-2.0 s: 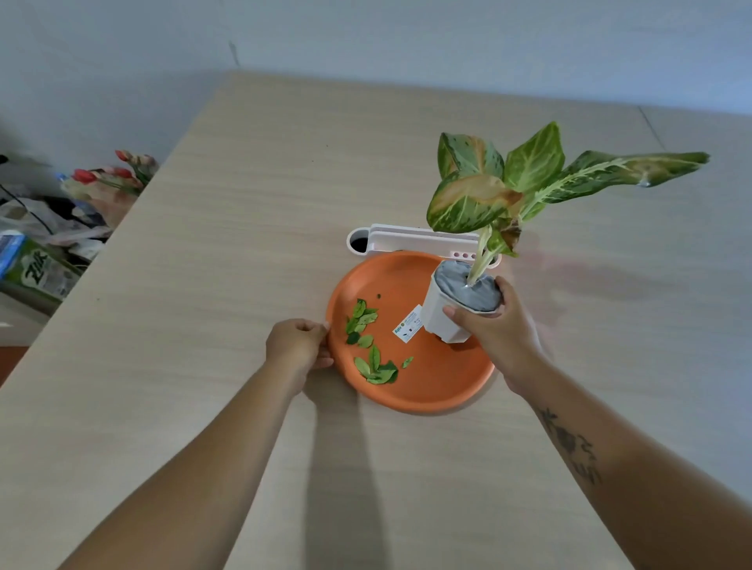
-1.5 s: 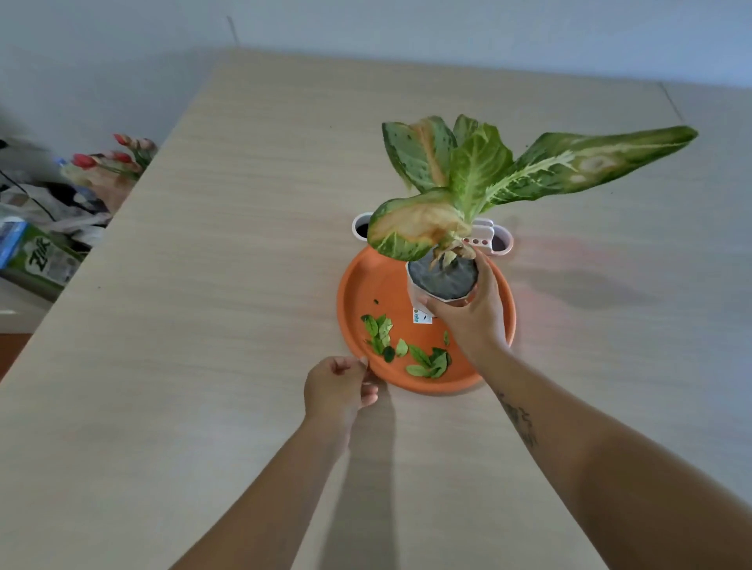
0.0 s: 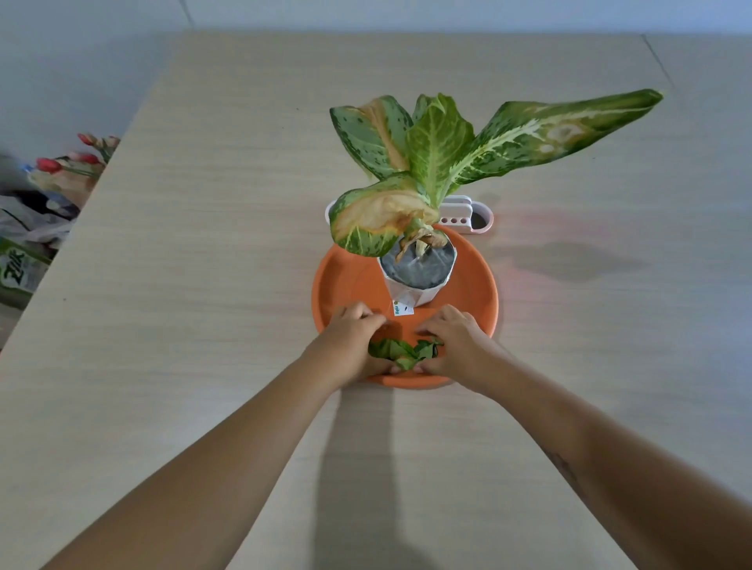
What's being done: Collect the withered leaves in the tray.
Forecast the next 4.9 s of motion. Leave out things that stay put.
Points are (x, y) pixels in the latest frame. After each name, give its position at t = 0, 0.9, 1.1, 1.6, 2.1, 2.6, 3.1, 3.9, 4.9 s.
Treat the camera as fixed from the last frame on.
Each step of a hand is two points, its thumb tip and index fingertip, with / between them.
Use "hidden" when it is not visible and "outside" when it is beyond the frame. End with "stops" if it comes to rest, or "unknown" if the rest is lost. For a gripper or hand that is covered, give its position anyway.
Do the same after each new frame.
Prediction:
bunch of small green leaves: (388, 350) (381, 336) (377, 337) (394, 364) (352, 320) (340, 316) (371, 324) (384, 333) (358, 331)
bunch of small green leaves: (421, 351) (417, 338) (429, 326) (438, 335) (410, 337) (365, 328) (417, 331) (412, 353) (407, 320)
left hand: (397, 366)/(389, 319) (385, 331)/(391, 325) (381, 314)/(386, 308) (395, 359)/(392, 339) (350, 307)/(349, 300) (345, 310)/(348, 305) (370, 313)/(367, 309) (388, 326)/(388, 318) (361, 334)/(360, 324)
right hand: (415, 367)/(414, 326) (430, 338)/(424, 334) (438, 324)/(436, 320) (438, 326)/(437, 323) (416, 333)/(411, 329) (383, 330)/(382, 324) (430, 334)/(426, 334) (420, 361)/(417, 346) (414, 325)/(419, 336)

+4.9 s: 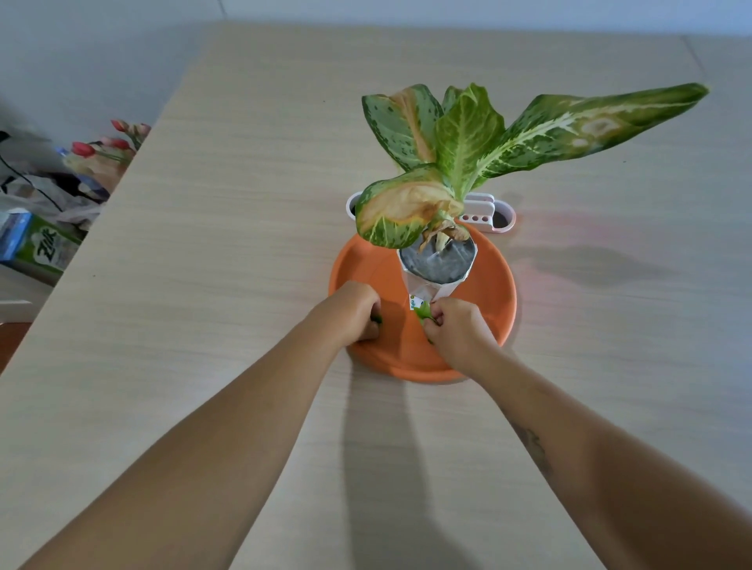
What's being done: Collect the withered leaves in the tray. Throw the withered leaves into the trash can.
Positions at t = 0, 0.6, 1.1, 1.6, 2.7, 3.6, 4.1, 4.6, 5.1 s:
bunch of small green leaves: (376, 320) (376, 327) (378, 326) (338, 308) (334, 341) (290, 356) (190, 400) outside outside
bunch of small green leaves: (425, 311) (421, 319) (391, 316) (380, 323) (412, 331) (376, 321) (342, 330) outside outside
left hand: (376, 326)/(375, 316) (378, 325)/(377, 322) (372, 339)/(366, 331) (339, 314)/(340, 314) (330, 351)/(332, 348) (289, 366)/(291, 365) (174, 410)/(174, 412) outside outside
right hand: (430, 320)/(435, 331) (425, 328)/(430, 336) (400, 328)/(399, 328) (387, 327)/(386, 325) (415, 338)/(417, 349) (383, 329)/(388, 336) (346, 331)/(345, 344) outside outside

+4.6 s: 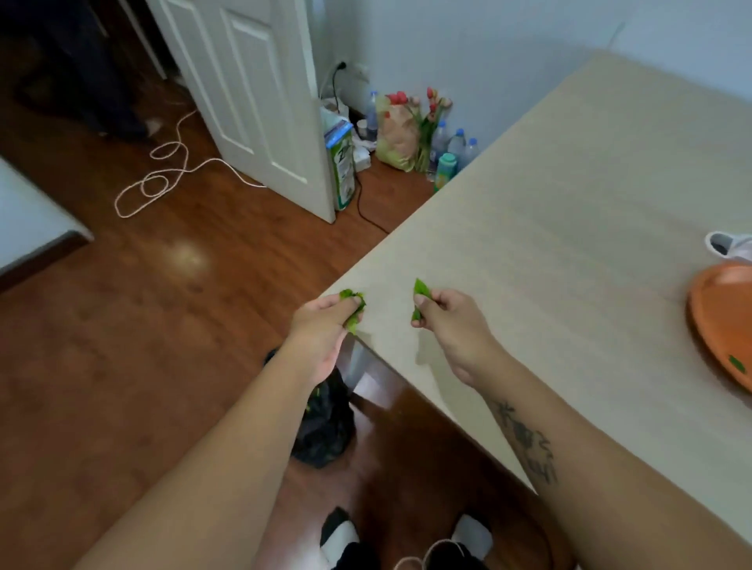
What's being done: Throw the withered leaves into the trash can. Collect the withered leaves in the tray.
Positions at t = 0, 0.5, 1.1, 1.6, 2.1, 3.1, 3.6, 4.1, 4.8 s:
bunch of small green leaves: (353, 308) (255, 365) (292, 400) stops
bunch of small green leaves: (421, 296) (293, 355) (300, 370) (300, 385) stops
single small green leaf: (737, 364) (737, 364) (737, 364) (737, 364) (737, 364) (737, 364) (734, 367) (708, 319) (431, 293)
left hand: (363, 302)/(362, 299) (246, 354)/(248, 351) (274, 377)/(278, 379) (262, 370)/(257, 376) (247, 303)/(256, 296) (738, 358)/(728, 347) (749, 369)/(745, 355) (713, 321)/(712, 324) (434, 293)/(431, 304)
right hand: (418, 298)/(411, 310) (285, 356)/(287, 367) (296, 373)/(304, 378) (291, 365)/(297, 369) (309, 312)/(318, 317) outside outside outside (485, 317)/(477, 318)

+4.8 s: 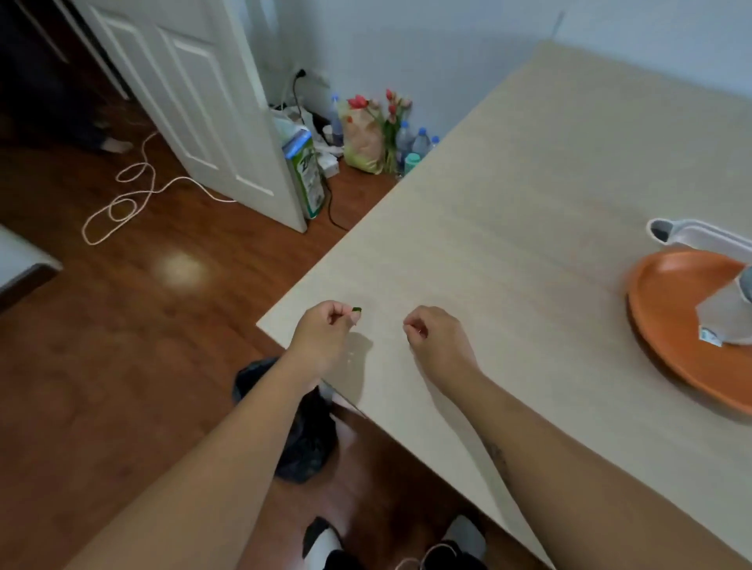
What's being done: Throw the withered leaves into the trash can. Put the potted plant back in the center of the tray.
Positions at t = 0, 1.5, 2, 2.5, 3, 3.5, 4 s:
potted plant in white pot: (731, 310) (731, 310) (731, 310) (731, 310) (731, 310) (741, 285) (737, 285)
left hand: (357, 311)/(356, 321) (239, 426)/(236, 421) (174, 434)/(170, 437) (378, 338)/(375, 344) (626, 346)/(625, 320) (686, 371)/(638, 292) (700, 375)/(634, 296)
right hand: (412, 329)/(405, 331) (261, 406)/(258, 400) (226, 432)/(217, 407) (480, 351)/(474, 349) outside (728, 313)/outside (735, 317)/outside

